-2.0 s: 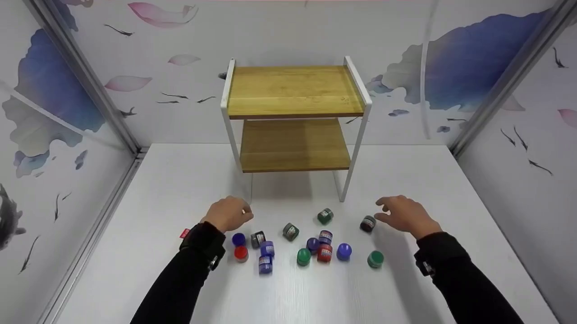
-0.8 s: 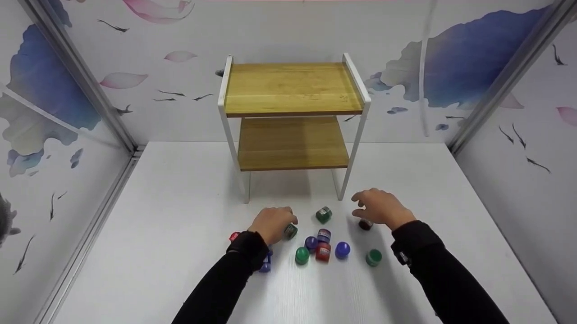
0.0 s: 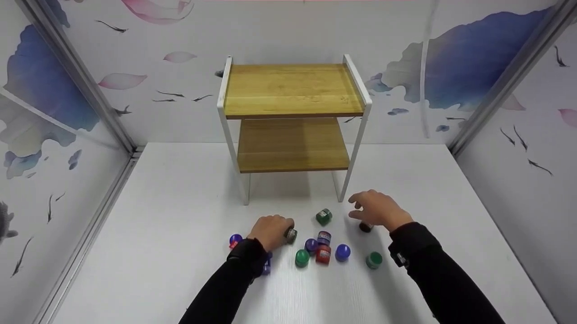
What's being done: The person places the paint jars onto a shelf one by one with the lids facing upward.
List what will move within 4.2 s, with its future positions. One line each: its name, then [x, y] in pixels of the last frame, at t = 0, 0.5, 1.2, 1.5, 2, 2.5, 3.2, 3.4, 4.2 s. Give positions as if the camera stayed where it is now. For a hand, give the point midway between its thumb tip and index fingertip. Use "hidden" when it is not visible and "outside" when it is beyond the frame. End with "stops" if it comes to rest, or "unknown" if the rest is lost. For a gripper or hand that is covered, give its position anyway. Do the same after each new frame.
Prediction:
green paint jar: [290, 234] [290, 235] [289, 234] [286, 234] [286, 234] [286, 228] [284, 200] [282, 189] [282, 144]
left hand: [292, 233] [296, 234] [296, 231] [292, 230] [294, 234] [294, 227] [293, 202] [290, 190] [287, 148]
right hand: [354, 210] [357, 187] [353, 167] stops

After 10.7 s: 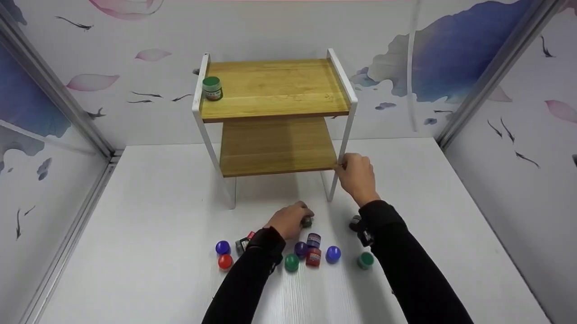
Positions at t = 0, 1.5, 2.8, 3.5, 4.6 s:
green paint jar: [307, 221] [299, 222] [297, 221] [293, 213] [291, 199]
left hand: [311, 220] [306, 221] [304, 220] [300, 215] [301, 199]

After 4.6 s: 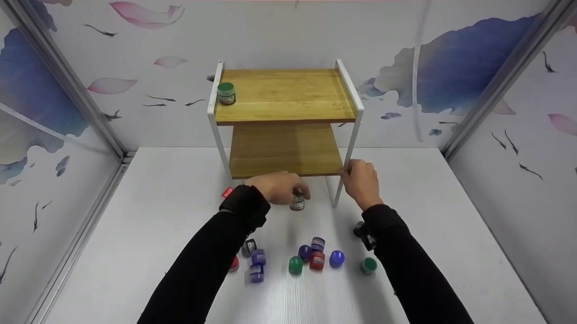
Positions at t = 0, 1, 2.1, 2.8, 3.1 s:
green paint jar: [297, 202] [294, 171] [272, 112] [250, 92] [246, 92]
left hand: [307, 202] [302, 171] [280, 114] [258, 90] [254, 91]

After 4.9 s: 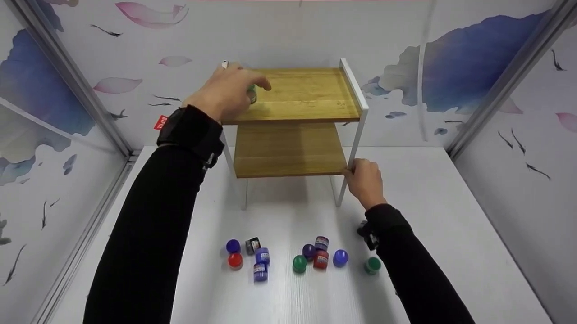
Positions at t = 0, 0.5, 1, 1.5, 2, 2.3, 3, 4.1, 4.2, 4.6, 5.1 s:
dark brown paint jar: [252, 246] [252, 246] [252, 246] [252, 246] [252, 246] [253, 246] [255, 239] [259, 233] stops
left hand: [266, 94] [295, 120] [305, 171] [283, 208] [259, 241] [258, 245] [260, 240] [268, 234] stops

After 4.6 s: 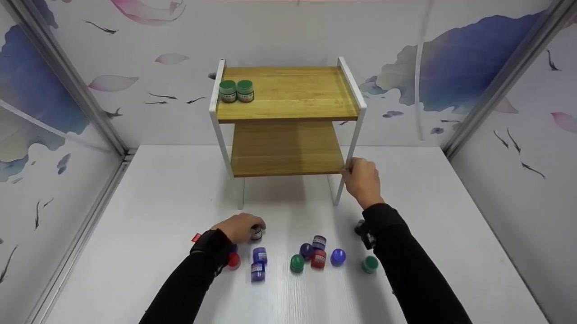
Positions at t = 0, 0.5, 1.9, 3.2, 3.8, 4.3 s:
dark brown paint jar: [256, 233] [256, 231] [259, 218] [276, 189] [275, 165] [272, 139]
left hand: [264, 232] [264, 230] [271, 215] [287, 189] [284, 166] [282, 139]

